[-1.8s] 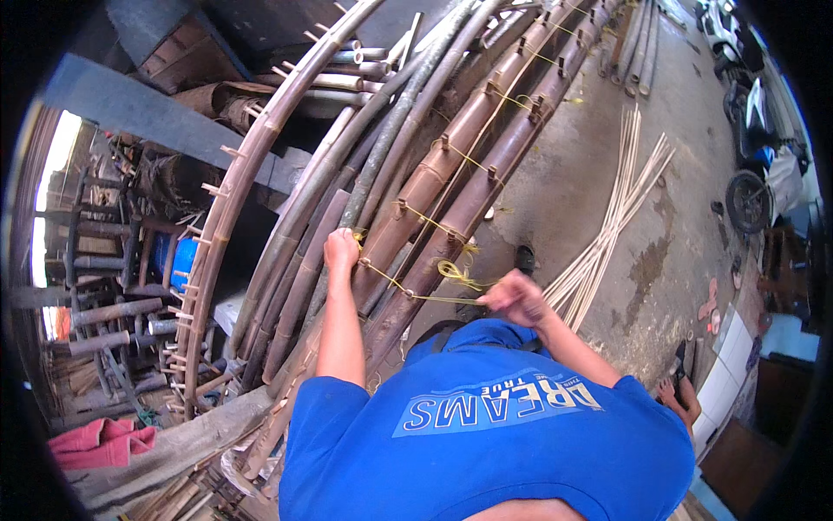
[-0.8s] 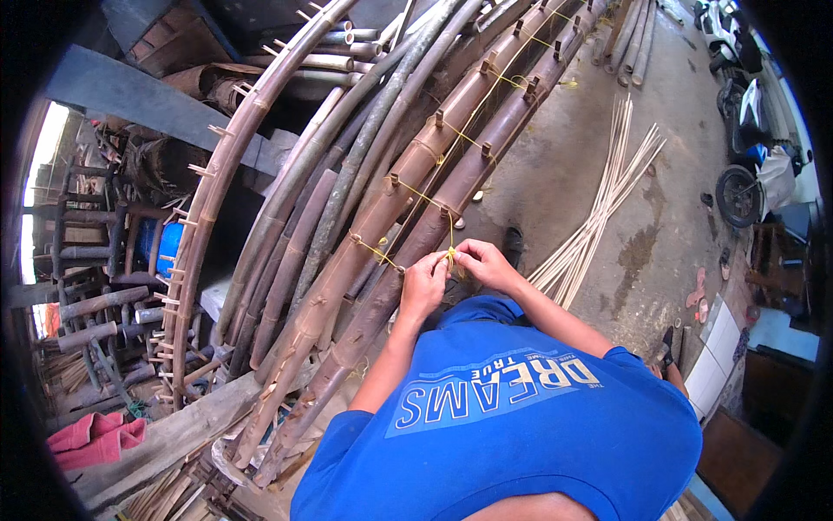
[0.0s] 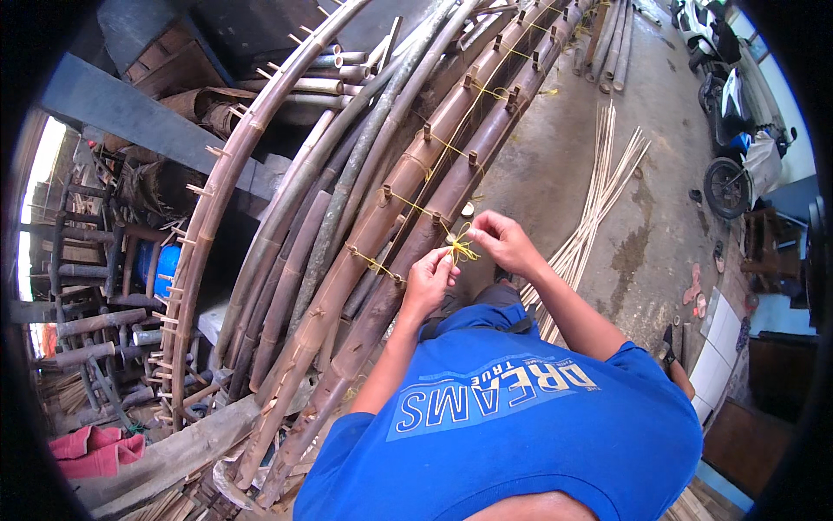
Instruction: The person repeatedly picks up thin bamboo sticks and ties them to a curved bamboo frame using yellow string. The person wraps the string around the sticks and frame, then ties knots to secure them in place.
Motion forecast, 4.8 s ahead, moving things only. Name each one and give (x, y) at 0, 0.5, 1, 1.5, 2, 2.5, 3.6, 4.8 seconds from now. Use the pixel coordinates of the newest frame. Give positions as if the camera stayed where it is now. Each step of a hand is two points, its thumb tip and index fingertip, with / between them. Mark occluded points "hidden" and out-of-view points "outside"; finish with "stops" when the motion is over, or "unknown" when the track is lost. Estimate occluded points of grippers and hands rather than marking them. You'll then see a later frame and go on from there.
long yellow string: (458, 246) (467, 236) (459, 246) (459, 249) (443, 231) (476, 248) (480, 208) (466, 240)
left hand: (450, 256)/(456, 249) (458, 248)/(461, 241) (456, 251)/(459, 244) (451, 245)/(460, 246) (456, 264)/(464, 264) (521, 315)/(530, 311) (486, 272)/(490, 274) (453, 255)/(449, 249)
right hand: (470, 232)/(473, 233) (479, 221)/(471, 235) (466, 242)/(466, 243) (478, 267)/(478, 279) (616, 263)/(612, 268) (492, 247)/(483, 254) (483, 213)/(486, 211) (496, 230)/(493, 232)

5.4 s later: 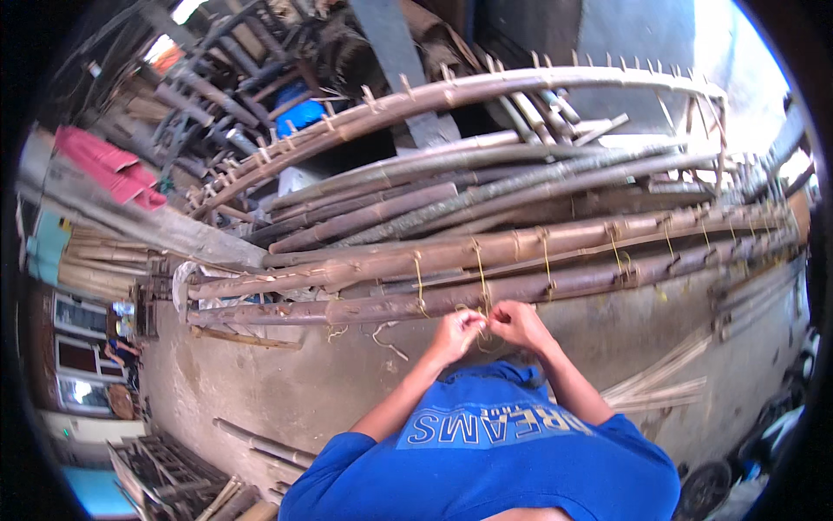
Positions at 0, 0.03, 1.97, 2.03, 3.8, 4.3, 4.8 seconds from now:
long yellow string: (484, 319) (486, 316) (498, 306) (496, 308) (486, 319) (515, 362) (514, 367)
left hand: (481, 324)/(482, 321) (483, 323)/(483, 320) (460, 342)/(464, 344) (458, 342)/(464, 344) (397, 361)/(394, 361) (397, 384)/(397, 385) (433, 368)/(427, 358)
right hand: (490, 323)/(492, 318) (492, 323)/(494, 318) (514, 302)/(517, 304) (509, 308)/(513, 311) (593, 250)/(585, 267) (679, 325)/(669, 333) (638, 357)/(637, 356)

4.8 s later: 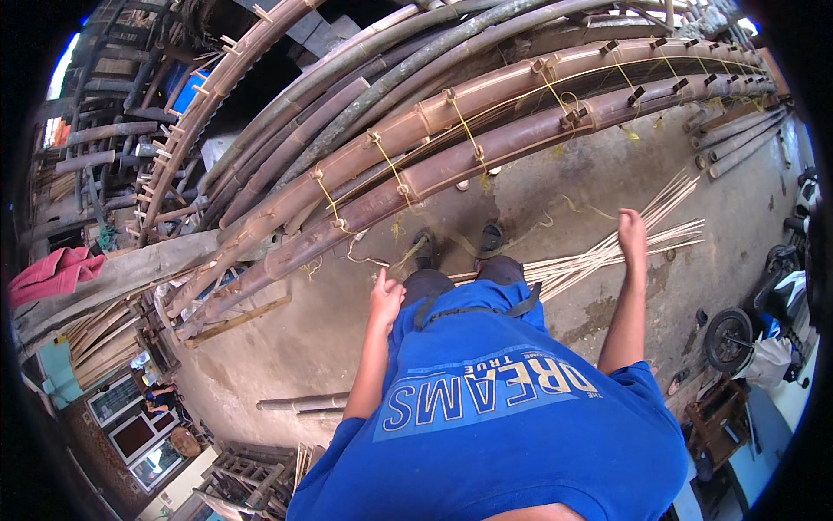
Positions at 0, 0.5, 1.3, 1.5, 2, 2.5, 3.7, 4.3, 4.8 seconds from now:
long yellow string: (488, 251) (406, 259) (328, 273) (298, 269) (394, 180) (394, 180) hidden hidden hidden
thin bamboo stick: hidden hidden hidden hidden hidden hidden hidden (600, 268) (737, 246)
left hand: (398, 283)/(391, 273) (404, 275)/(411, 269) (284, 298)/(290, 294) (262, 310)/(261, 291) (232, 282)/(227, 283) (195, 236)/(184, 236) (429, 163)/(422, 171) (473, 185)/(462, 187) (562, 195)/(552, 190)
right hand: (625, 213)/(623, 212) (407, 276)/(410, 270) (305, 289)/(307, 282) (286, 287)/(289, 278) (331, 291)/(340, 286) (422, 226)/(443, 208) (619, 292)/(616, 290) (589, 280)/(588, 282) (707, 263)/(702, 261)

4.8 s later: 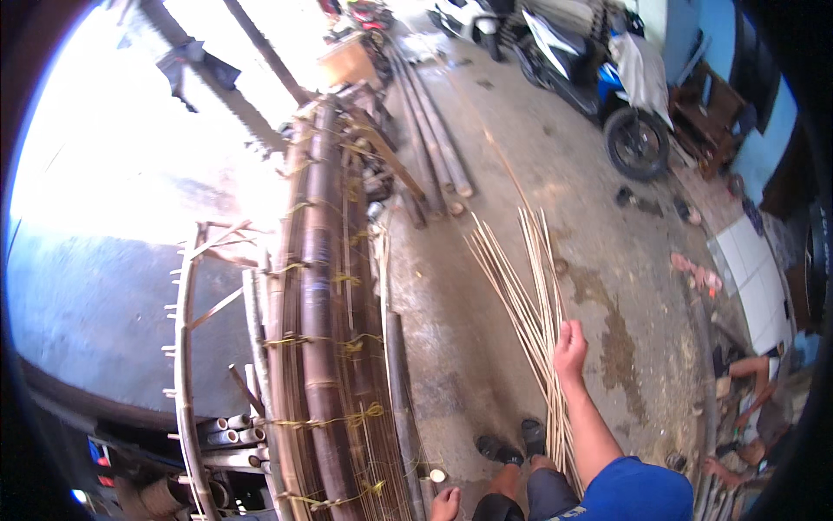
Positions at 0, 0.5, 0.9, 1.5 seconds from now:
thin bamboo stick: (543, 247) (278, 328) (300, 355) (278, 225)
left hand: (458, 485)/(454, 483) outside outside (283, 267)/(274, 269)
right hand: (564, 325)/(562, 328) (295, 384)/(294, 400) (311, 458)/(319, 460) (407, 247)/(405, 259)

